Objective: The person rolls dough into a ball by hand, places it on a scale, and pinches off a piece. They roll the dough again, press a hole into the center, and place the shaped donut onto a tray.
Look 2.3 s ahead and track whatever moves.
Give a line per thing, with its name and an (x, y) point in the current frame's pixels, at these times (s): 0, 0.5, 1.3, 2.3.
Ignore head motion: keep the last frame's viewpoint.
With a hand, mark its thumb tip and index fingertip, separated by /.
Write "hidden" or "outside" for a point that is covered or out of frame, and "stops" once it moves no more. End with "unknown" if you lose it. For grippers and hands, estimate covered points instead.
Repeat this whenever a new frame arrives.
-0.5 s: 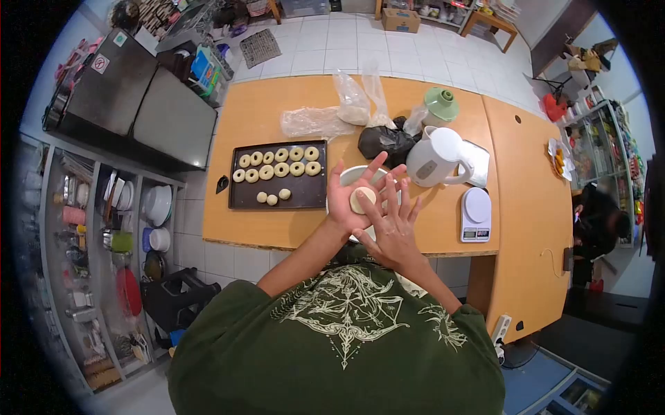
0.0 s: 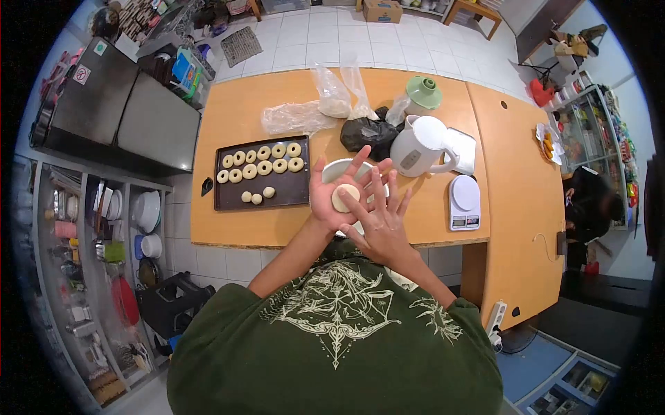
flattened round piece of dough: (345, 198) (345, 198) (353, 210) (336, 197)
left hand: (320, 153)/(371, 145) (316, 153)/(369, 145) (334, 159)/(387, 159) (305, 154)/(358, 141)

